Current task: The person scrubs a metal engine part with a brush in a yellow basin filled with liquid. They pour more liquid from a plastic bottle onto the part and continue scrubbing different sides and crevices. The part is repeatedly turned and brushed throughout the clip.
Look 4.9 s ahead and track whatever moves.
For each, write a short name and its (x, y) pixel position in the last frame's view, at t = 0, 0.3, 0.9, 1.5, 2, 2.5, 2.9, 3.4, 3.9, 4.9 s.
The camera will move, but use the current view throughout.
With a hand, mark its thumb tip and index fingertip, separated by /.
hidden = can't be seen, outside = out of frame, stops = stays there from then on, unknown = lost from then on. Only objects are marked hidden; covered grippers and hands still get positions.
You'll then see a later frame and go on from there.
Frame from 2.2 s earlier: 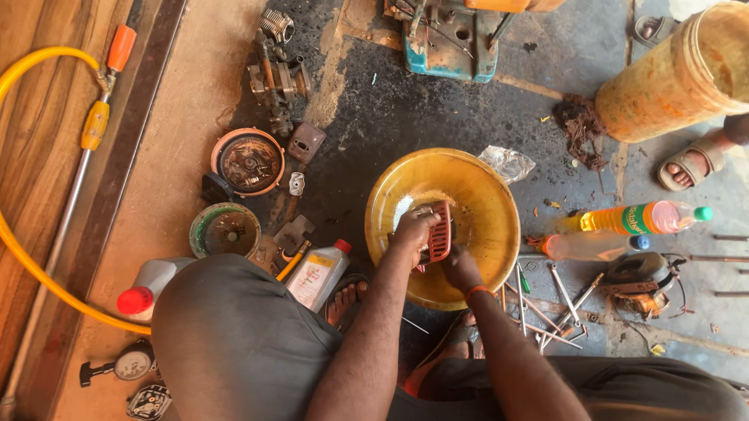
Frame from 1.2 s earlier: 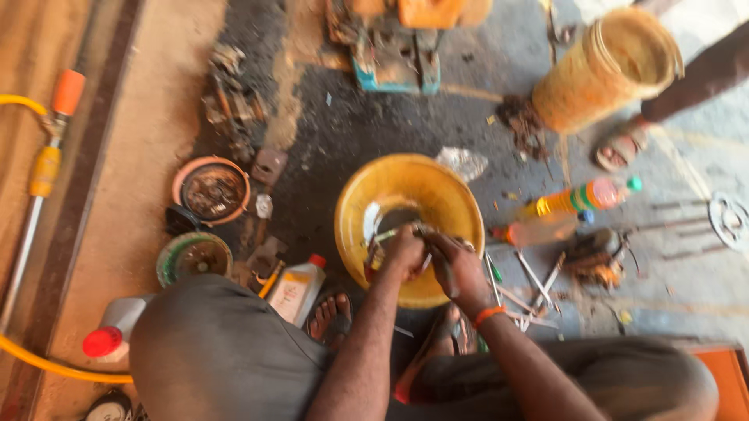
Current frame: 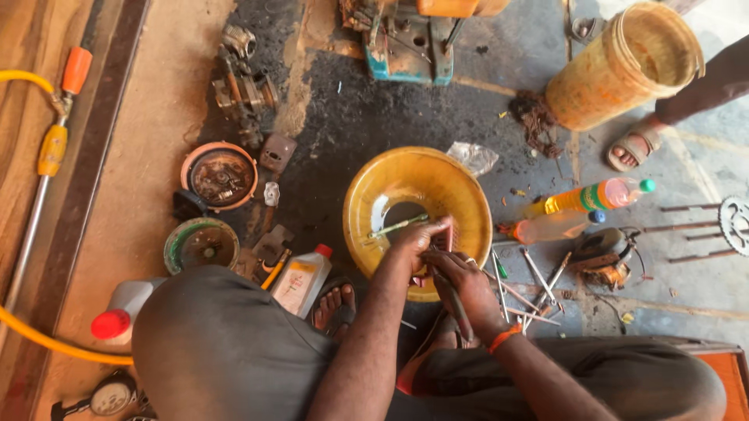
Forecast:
red slotted engine cover: (435, 248) (438, 244) (448, 257) (444, 237) (444, 234) (451, 227) (453, 224) (439, 208) (444, 224) (450, 198)
dark-handled cleaning brush: (451, 297) (452, 297) (470, 275) (449, 283) (454, 276) (455, 262) (478, 243) (490, 235) (477, 234) (497, 238)
left hand: (446, 216)/(447, 224) (447, 214)/(446, 219) (440, 213)/(442, 221) (432, 211)/(433, 215) (428, 211)/(428, 216) (432, 210)/(435, 211) (436, 210)/(440, 211) (434, 203)/(419, 194) (431, 208)/(439, 205) (431, 217)/(412, 219)
right hand: (439, 272)/(431, 254) (458, 260)/(449, 243) (453, 266)/(449, 238) (457, 259)/(452, 236) (459, 246)/(452, 228) (459, 234)/(454, 223) (460, 234)/(458, 221) (476, 230)/(473, 218) (460, 228)/(458, 212) (467, 227)/(458, 224)

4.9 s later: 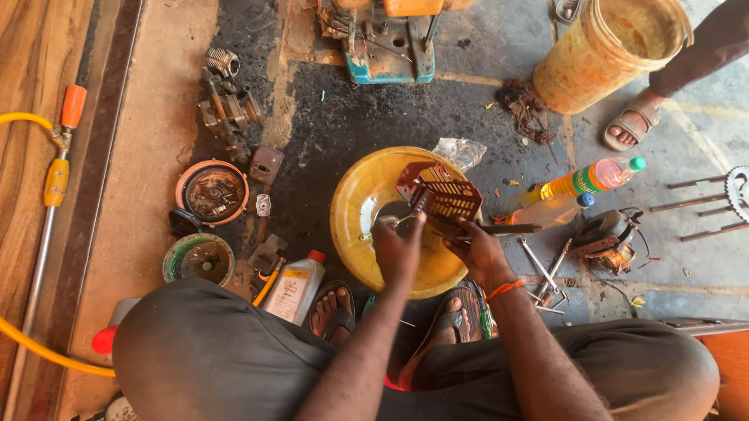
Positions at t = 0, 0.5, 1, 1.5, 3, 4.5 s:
red slotted engine cover: (440, 194) (394, 196) (391, 199) (412, 201) (432, 206) (388, 184)
dark-handled cleaning brush: (491, 230) (462, 228) (464, 227) (422, 241) (442, 233) (460, 230)
left hand: (421, 215)/(404, 218) (383, 195)/(380, 187) (361, 185)/(377, 177) (391, 187)/(405, 189) (405, 194)/(407, 184) (368, 181)/(367, 176)
right hand: (460, 221)/(452, 219) (446, 215)/(443, 218) (447, 226)/(441, 218) (410, 237)/(403, 218) (424, 231)/(422, 224) (443, 227)/(440, 222)

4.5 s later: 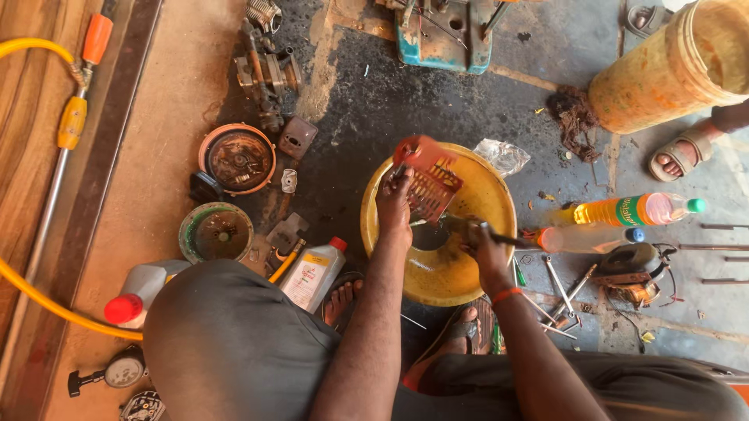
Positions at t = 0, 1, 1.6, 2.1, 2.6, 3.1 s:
red slotted engine cover: (426, 178) (469, 198) (471, 213) (463, 205) (463, 214) (469, 207)
dark-handled cleaning brush: (487, 235) (475, 226) (495, 242) (500, 255) (484, 247) (492, 238)
left hand: (406, 171)/(404, 164) (432, 186)/(458, 189) (438, 183)/(466, 185) (428, 174)/(453, 181) (435, 183)/(468, 194) (436, 180)/(471, 188)
right hand: (470, 230)/(466, 223) (448, 224)/(446, 215) (460, 231)/(455, 220) (494, 255)/(492, 237) (478, 249)/(478, 231) (479, 239)/(482, 220)

